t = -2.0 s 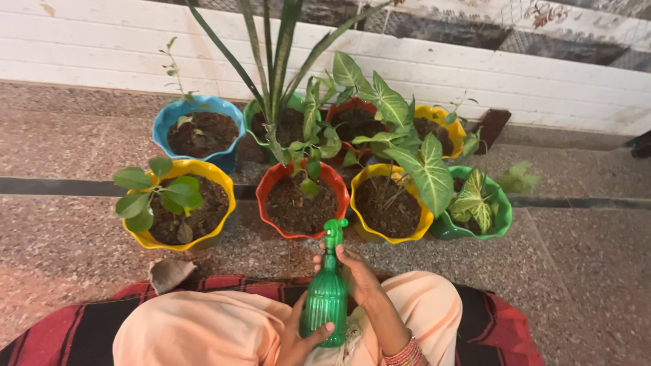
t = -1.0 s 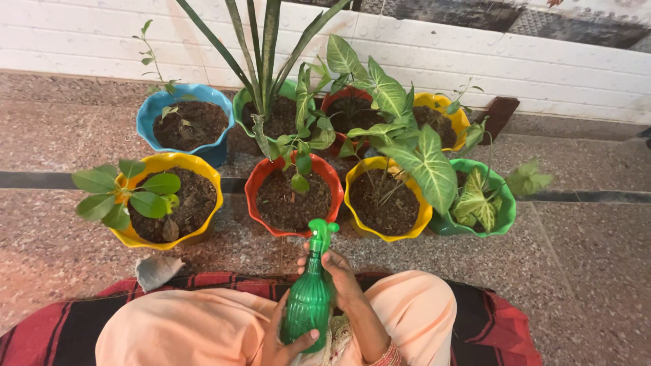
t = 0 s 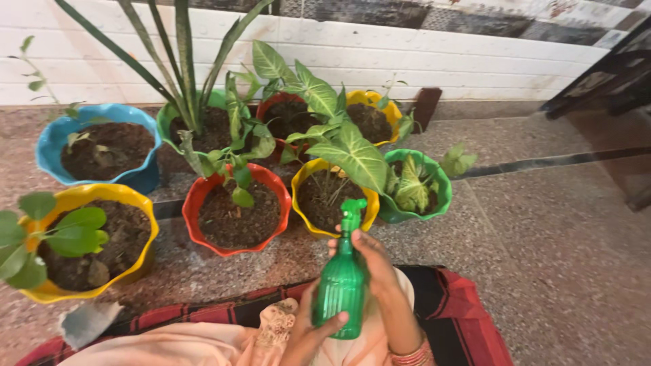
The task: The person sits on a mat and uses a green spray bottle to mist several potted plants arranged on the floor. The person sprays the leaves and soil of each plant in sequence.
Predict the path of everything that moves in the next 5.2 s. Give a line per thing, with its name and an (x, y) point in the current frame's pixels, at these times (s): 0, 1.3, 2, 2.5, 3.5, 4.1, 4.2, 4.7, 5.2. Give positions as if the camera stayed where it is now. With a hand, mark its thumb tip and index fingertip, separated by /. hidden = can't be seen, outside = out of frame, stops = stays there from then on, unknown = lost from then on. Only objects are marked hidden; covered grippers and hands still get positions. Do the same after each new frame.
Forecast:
green spray bottle: (343, 277) (373, 264) (369, 262) (369, 262) (385, 260) (448, 248) stops
left hand: (344, 316)/(324, 279) (379, 295)/(356, 271) (375, 292)/(354, 269) (373, 293)/(354, 271) (386, 289)/(369, 265) (456, 271)/(434, 254) stops
right hand: (358, 232)/(338, 229) (388, 219)/(368, 225) (392, 211)/(366, 223) (392, 208)/(364, 223) (415, 206)/(385, 219) (458, 211)/(441, 212) (458, 209)/(439, 212) (474, 204)/(442, 210) (458, 212)/(439, 217)

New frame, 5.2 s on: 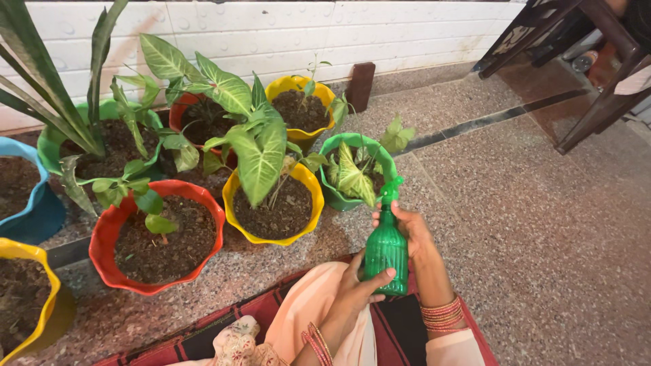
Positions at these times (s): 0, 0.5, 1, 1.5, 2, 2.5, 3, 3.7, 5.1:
green spray bottle: (387, 244) (384, 242) (385, 239) (340, 129) (312, 148) (312, 150) (314, 150) (308, 143) (200, 183)
left hand: (392, 271)/(374, 250) (391, 270)/(371, 249) (389, 269)/(369, 244) (336, 176)/(314, 146) (302, 163)/(301, 162) (310, 159)/(299, 161) (301, 175)/(294, 170) (286, 170)/(282, 161) (169, 207)/(176, 204)
right hand: (394, 200)/(378, 207) (402, 189)/(376, 204) (400, 191)/(378, 198) (369, 66)/(340, 85) (312, 113)/(306, 125) (323, 103)/(308, 127) (326, 104)/(306, 129) (325, 85)/(302, 111) (200, 138)/(202, 153)

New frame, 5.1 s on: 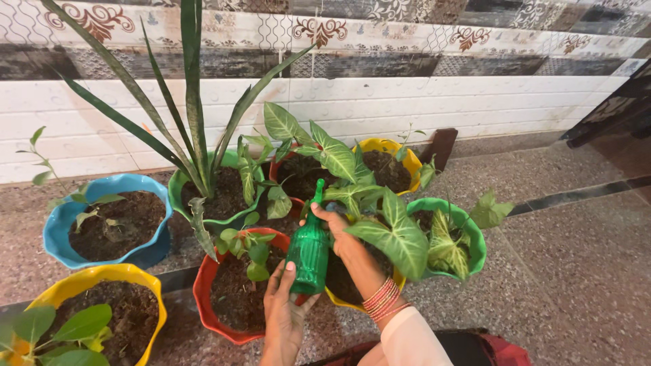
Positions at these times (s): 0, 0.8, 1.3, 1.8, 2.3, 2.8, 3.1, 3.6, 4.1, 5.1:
green spray bottle: (309, 244) (302, 252) (279, 243) (270, 228) (274, 228) (276, 235) (271, 240) (131, 260) (134, 294) (137, 310)
left hand: (289, 268)/(287, 262) (289, 283)/(282, 276) (295, 287)/(288, 273) (283, 261)/(283, 252) (285, 264)/(284, 256) (285, 271)/(286, 264) (281, 282)/(275, 271) (161, 323)/(156, 290) (139, 348)/(145, 332) (143, 363)/(149, 346)
right hand: (312, 202)/(309, 213) (304, 201)/(296, 217) (263, 191)/(254, 208) (246, 184)/(247, 204) (250, 194)/(250, 205) (251, 196)/(252, 209) (255, 185)/(251, 206) (95, 204)/(98, 223) (109, 239)/(115, 263) (111, 258)/(116, 277)

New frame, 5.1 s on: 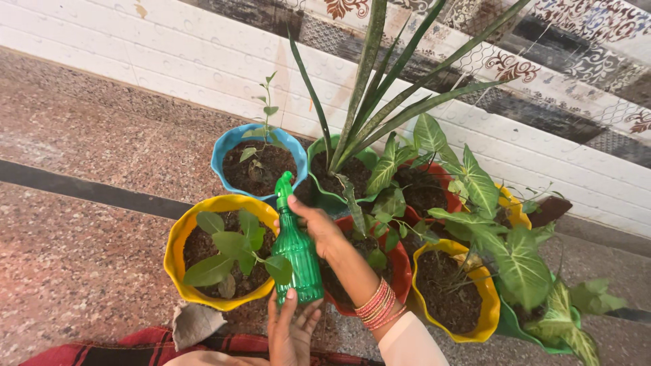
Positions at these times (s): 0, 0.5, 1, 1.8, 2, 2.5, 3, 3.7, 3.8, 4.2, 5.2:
green spray bottle: (293, 248) (295, 275) outside outside outside outside outside outside outside outside outside
left hand: (291, 294)/(285, 281) (299, 315)/(279, 294) outside outside outside outside outside outside outside outside outside
right hand: (292, 197)/(282, 213) (310, 218)/(288, 233) (288, 322)/(272, 325) (308, 334)/(272, 346) (296, 339)/(265, 349) (378, 316)/(349, 327) (431, 334)/(405, 334) (433, 340)/(402, 342) (431, 340)/(405, 341) (469, 344)/(433, 341) outside/(496, 358)

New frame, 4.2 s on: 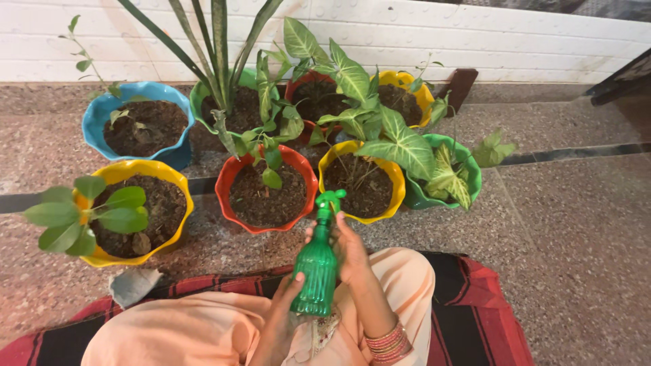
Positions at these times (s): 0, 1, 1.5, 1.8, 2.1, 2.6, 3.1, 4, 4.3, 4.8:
green spray bottle: (317, 260) (369, 253) (368, 258) (368, 260) (412, 262) (475, 231) (460, 226) (483, 180) (430, 130) (415, 136)
left hand: (299, 276)/(308, 273) (350, 259)/(355, 261) (351, 265)/(358, 265) (351, 266)/(358, 264) (396, 269)/(396, 260) (469, 228)/(467, 233) (452, 219)/(457, 232) (450, 183)/(454, 179) (423, 140)/(409, 134) (410, 140)/(402, 141)
right hand: (343, 213)/(317, 223) (407, 215)/(375, 218) (407, 221)/(374, 221) (396, 225)/(374, 219) (467, 232)/(427, 223) (497, 202)/(473, 201) (479, 195)/(460, 196) (541, 148)/(501, 146) (468, 90)/(436, 101) (441, 109)/(421, 115)

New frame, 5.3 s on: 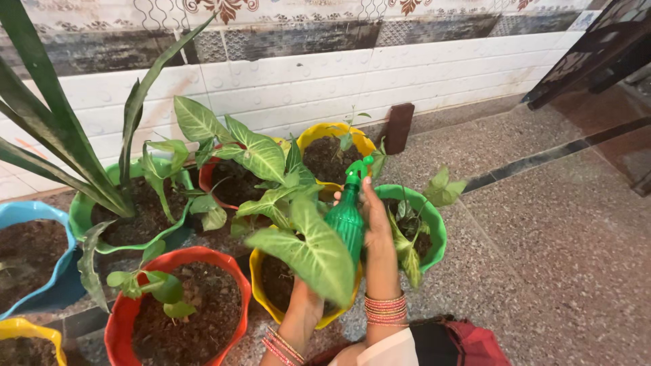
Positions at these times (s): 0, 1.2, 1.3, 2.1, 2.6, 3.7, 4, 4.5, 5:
green spray bottle: (346, 218) (202, 304) (208, 285) (214, 283) (207, 285) (199, 286) (174, 298) (166, 295) (166, 292)
left hand: (328, 244)/(328, 234) (190, 344)/(190, 321) (189, 326)/(189, 308) (185, 316)/(195, 304) (175, 324)/(190, 307) (199, 334)/(190, 308) (188, 346)/(177, 321) (168, 341)/(167, 324) (162, 337)/(166, 323)
right hand: (367, 179)/(347, 188) (198, 237)/(182, 250) (216, 229)/(204, 234) (226, 223)/(215, 229) (223, 223)/(212, 230) (208, 218)/(186, 232) (161, 236)/(149, 255) (158, 232)/(142, 254) (162, 233)/(147, 246)

